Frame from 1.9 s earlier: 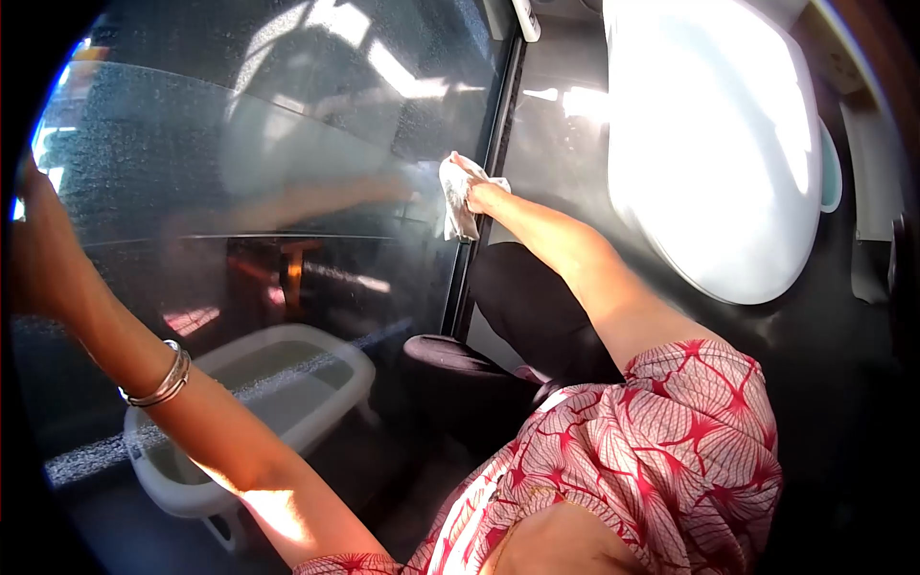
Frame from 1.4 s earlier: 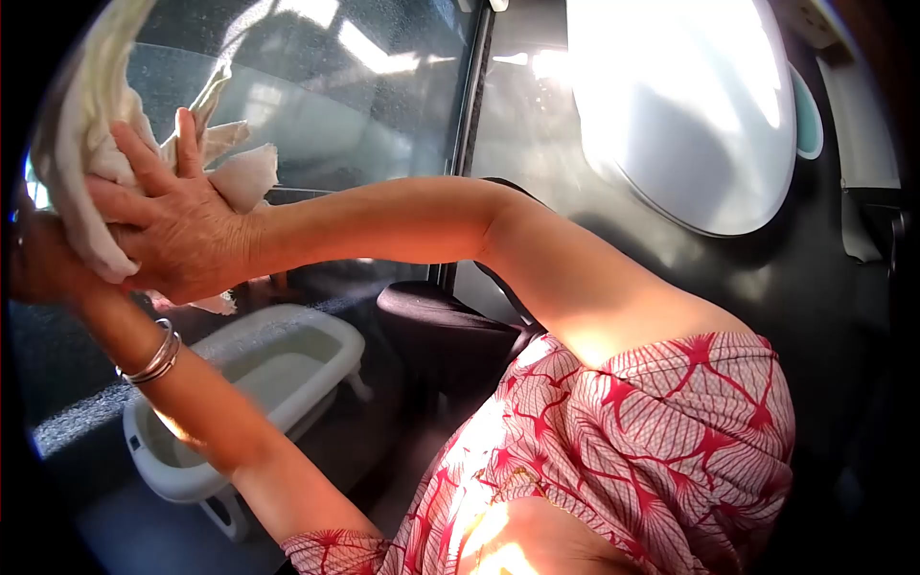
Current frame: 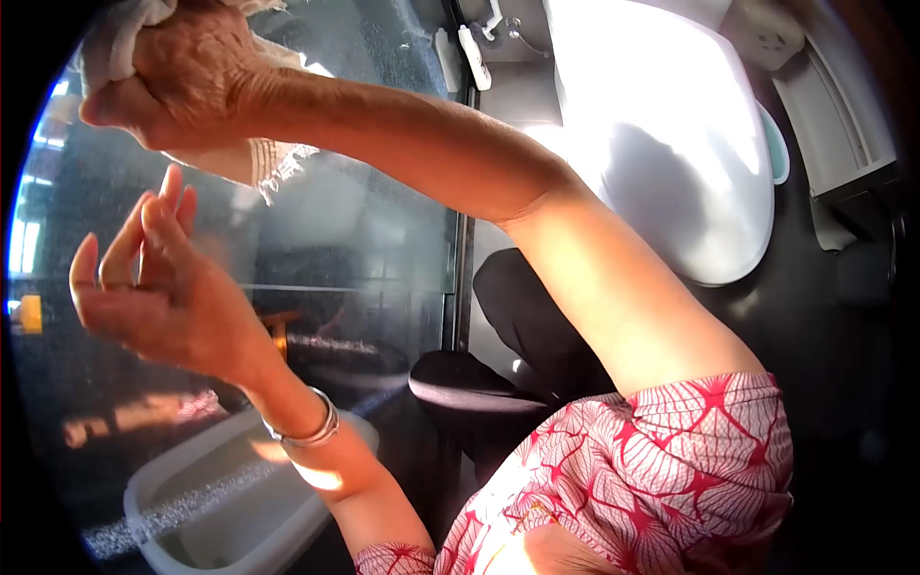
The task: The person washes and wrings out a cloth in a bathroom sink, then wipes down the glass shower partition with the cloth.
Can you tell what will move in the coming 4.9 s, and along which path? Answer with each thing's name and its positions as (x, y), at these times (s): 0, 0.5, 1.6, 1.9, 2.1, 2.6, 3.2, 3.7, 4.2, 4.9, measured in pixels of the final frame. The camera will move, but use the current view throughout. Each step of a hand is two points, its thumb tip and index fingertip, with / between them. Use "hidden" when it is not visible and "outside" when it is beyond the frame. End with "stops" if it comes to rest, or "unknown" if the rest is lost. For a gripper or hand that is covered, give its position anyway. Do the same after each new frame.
white cleaning cloth: (194, 93) outside (465, 225) (433, 263) (415, 262) (234, 206) (443, 236) (334, 277) (433, 229) (424, 289)
left hand: (149, 205)/(103, 231) (91, 268)/(51, 324) (245, 261)/(243, 240) (242, 220)/(254, 208) (178, 276)/(195, 256) (190, 280)/(185, 271) (193, 243)/(166, 255) (197, 256)/(173, 264) (202, 235)/(187, 243) (394, 319)/(396, 297)
right hand: (92, 124)/(98, 85) outside (445, 206)/(450, 216) (423, 214)/(419, 235) (397, 194)/(393, 217) (251, 149)/(258, 132) (429, 190)/(445, 203) (284, 207)/(274, 222) (416, 192)/(419, 200) (420, 272)/(393, 260)

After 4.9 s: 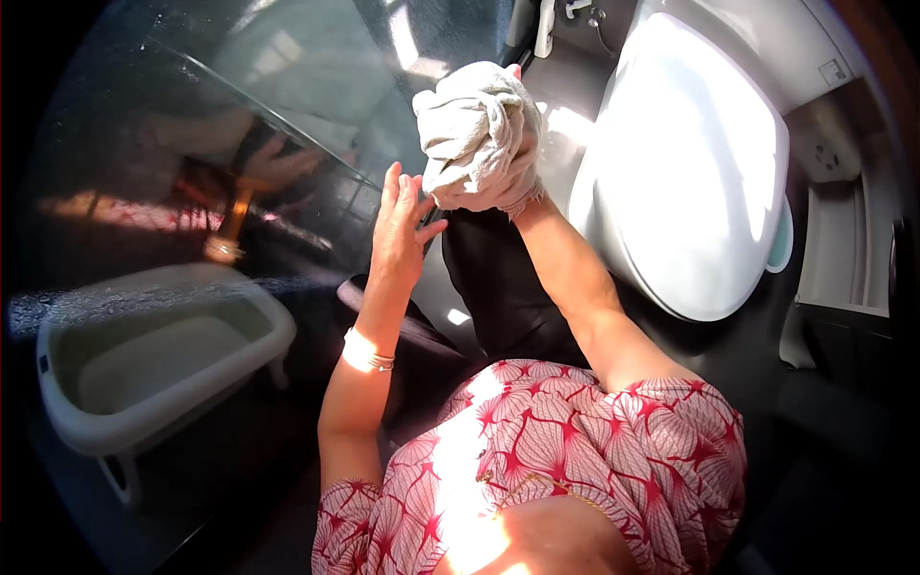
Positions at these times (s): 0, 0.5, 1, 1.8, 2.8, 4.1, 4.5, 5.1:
white cleaning cloth: (477, 137) (405, 161) (444, 102) (286, 146) (280, 32) (519, 28) outside (540, 1)
left hand: (404, 177)/(408, 163) (331, 159)/(322, 150) (442, 161)/(463, 155) (279, 157)/(229, 100) unknown
right hand: (492, 108)/(451, 98) (428, 153)/(416, 152) (449, 66)/(433, 75) (382, 194)/(408, 3) (252, 134)/outside (508, 31)/(506, 30) outside outside

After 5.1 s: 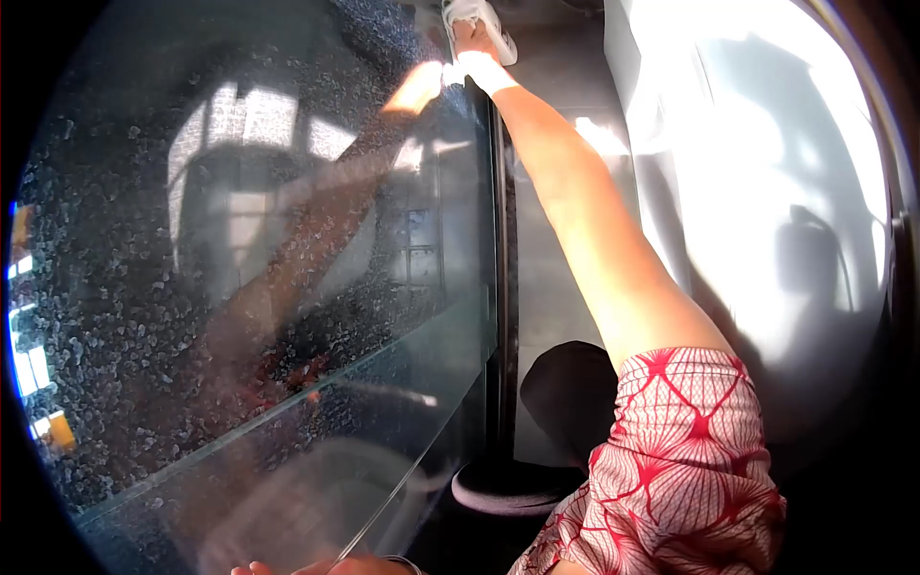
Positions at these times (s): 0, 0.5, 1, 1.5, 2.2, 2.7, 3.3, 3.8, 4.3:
white cleaning cloth: (480, 26) (500, 171) (470, 367) hidden (498, 400) hidden (460, 440) hidden hidden
right hand: (449, 43)/(452, 25) (493, 198)/(487, 195) (458, 357)/(470, 373) unknown

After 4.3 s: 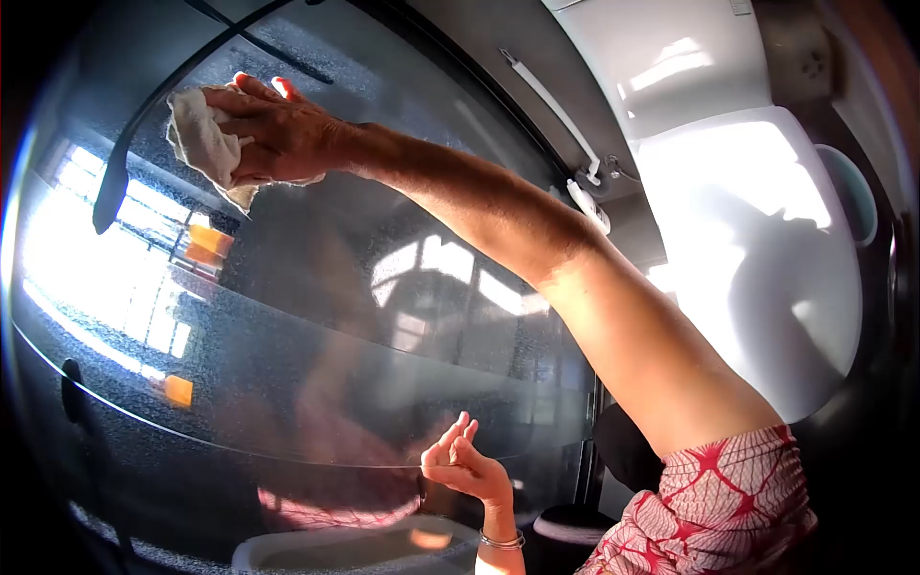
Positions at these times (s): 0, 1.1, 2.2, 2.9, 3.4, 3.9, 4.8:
white cleaning cloth: (213, 144) (580, 262) (197, 459) (303, 517) hidden hidden hidden
left hand: (455, 438)/(439, 442) (473, 405)/(462, 410) (456, 488)/(455, 486) (468, 518)/(449, 506) unknown
right hand: (233, 180)/(216, 155) (571, 273)/(573, 266) (227, 477)/(196, 450) (342, 535)/(298, 536) unknown

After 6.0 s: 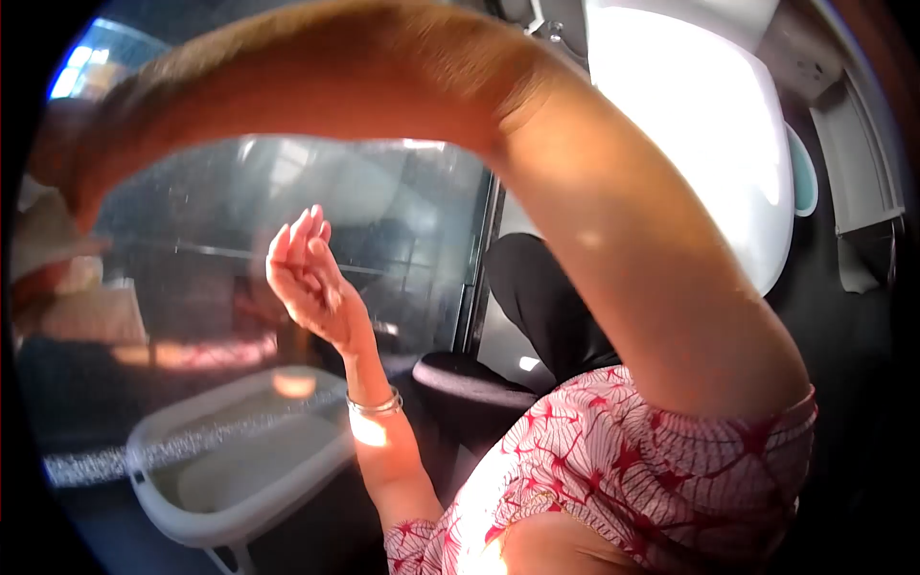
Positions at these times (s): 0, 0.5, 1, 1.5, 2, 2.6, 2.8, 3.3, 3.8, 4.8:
white cleaning cloth: hidden hidden (488, 65) (488, 119) (460, 180) (421, 205) (414, 184) (425, 173) (471, 149) (319, 69)
left hand: (315, 241)/(289, 228) (343, 131)/(315, 131) (368, 158)/(339, 160) (377, 160)/(357, 163) (389, 128)/(373, 127) (390, 184)/(365, 184) (391, 191)/(370, 188) (381, 188)/(363, 191) (389, 186)/(374, 184) (269, 129)/(262, 126)
right hand: (199, 178)/(163, 176) (334, 7)/outside (447, 125)/(452, 118) (472, 113)/(476, 107) (447, 172)/(447, 191) (418, 187)/(408, 208) (406, 191)/(399, 192) (416, 164)/(413, 155) (460, 143)/(466, 140) (347, 45)/(335, 49)

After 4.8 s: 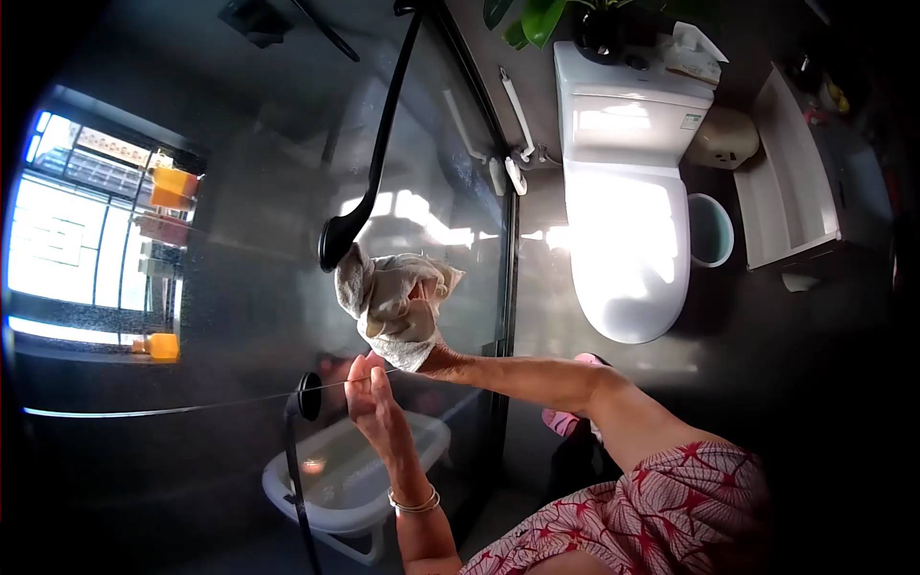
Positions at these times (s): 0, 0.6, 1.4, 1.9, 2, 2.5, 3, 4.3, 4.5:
white cleaning cloth: (395, 302) (431, 152) (437, 22) (389, 240) (383, 247) (445, 96) (433, 287) (285, 127) (290, 333)
left hand: (376, 373)/(362, 357) (378, 365)/(379, 365) (383, 386)/(386, 386) (373, 387)/(375, 386) (371, 390)/(373, 388) (378, 391)/(381, 387) (376, 378)/(377, 375) (403, 378)/(404, 376) (430, 392)/(415, 381)
right hand: (413, 274)/(401, 275) (415, 142)/(410, 137) (404, 18)/(404, 27) (408, 204)/(415, 196) (391, 185)/(402, 169) (421, 159)/(429, 147) (421, 266)/(427, 269) (247, 173)/(231, 132) (315, 366)/(261, 342)

